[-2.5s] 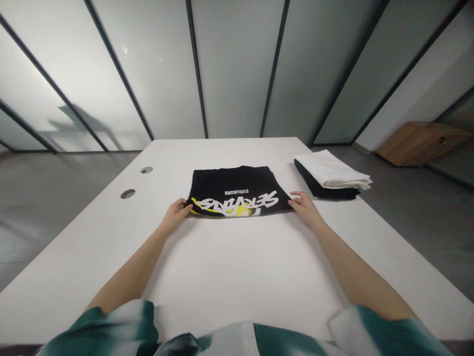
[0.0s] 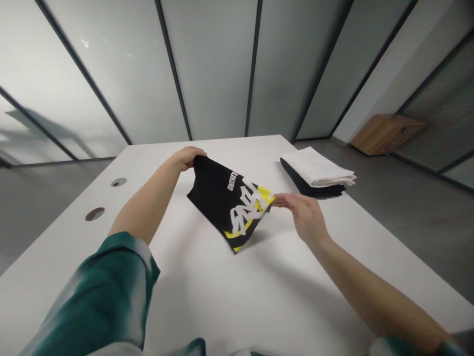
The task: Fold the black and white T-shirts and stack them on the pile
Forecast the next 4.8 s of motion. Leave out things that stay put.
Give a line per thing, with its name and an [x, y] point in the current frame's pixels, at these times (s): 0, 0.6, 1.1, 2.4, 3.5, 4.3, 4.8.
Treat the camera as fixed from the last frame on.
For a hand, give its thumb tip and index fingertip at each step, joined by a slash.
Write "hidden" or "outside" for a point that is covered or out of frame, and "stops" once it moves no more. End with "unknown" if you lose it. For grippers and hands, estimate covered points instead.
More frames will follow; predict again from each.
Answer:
black printed T-shirt: [230, 200] [231, 153] [229, 197] stops
left hand: [207, 156]/[203, 155] [192, 149]/[192, 146] [197, 199]/[193, 199] [215, 201]/[210, 191] [215, 202]/[210, 192] [217, 204]/[211, 194] [205, 212]/[216, 200]
right hand: [284, 195]/[274, 198] [278, 163]/[274, 164] [266, 192]/[264, 189] [251, 197]/[250, 190] [250, 198]/[250, 191] [259, 193]/[260, 188] [259, 195]/[259, 193]

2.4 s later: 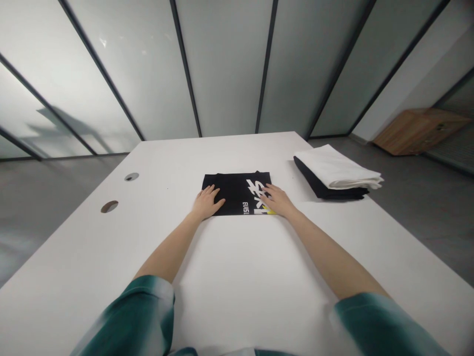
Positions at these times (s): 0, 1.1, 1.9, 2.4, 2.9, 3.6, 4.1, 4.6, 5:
black printed T-shirt: [238, 194] [238, 194] [238, 194] [238, 194] [224, 208] [228, 209] [234, 202] [237, 156] [241, 193]
left hand: [224, 199]/[219, 189] [224, 199]/[219, 189] [226, 202]/[220, 191] [213, 210]/[225, 197] [191, 185]/[190, 174] [208, 199]/[200, 191] [210, 190]/[199, 175] [210, 142]/[202, 128] [219, 197]/[211, 185]
right hand: [261, 196]/[261, 189] [261, 197]/[260, 189] [270, 192]/[271, 187] [270, 195]/[270, 192] [238, 240]/[241, 239] [237, 195]/[238, 191] [251, 186]/[252, 178] [266, 145]/[266, 141] [264, 193]/[265, 188]

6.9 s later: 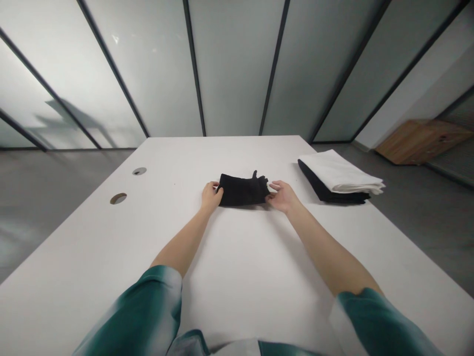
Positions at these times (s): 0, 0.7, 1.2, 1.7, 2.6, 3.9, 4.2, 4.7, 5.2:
black printed T-shirt: [244, 191] [246, 192] [358, 158] hidden hidden [348, 168] stops
left hand: [220, 189]/[219, 186] [219, 188]/[219, 186] [220, 188]/[219, 186] [220, 189]/[220, 187] [220, 189]/[220, 187] [225, 198]/[214, 186] [227, 201]/[214, 186] unknown

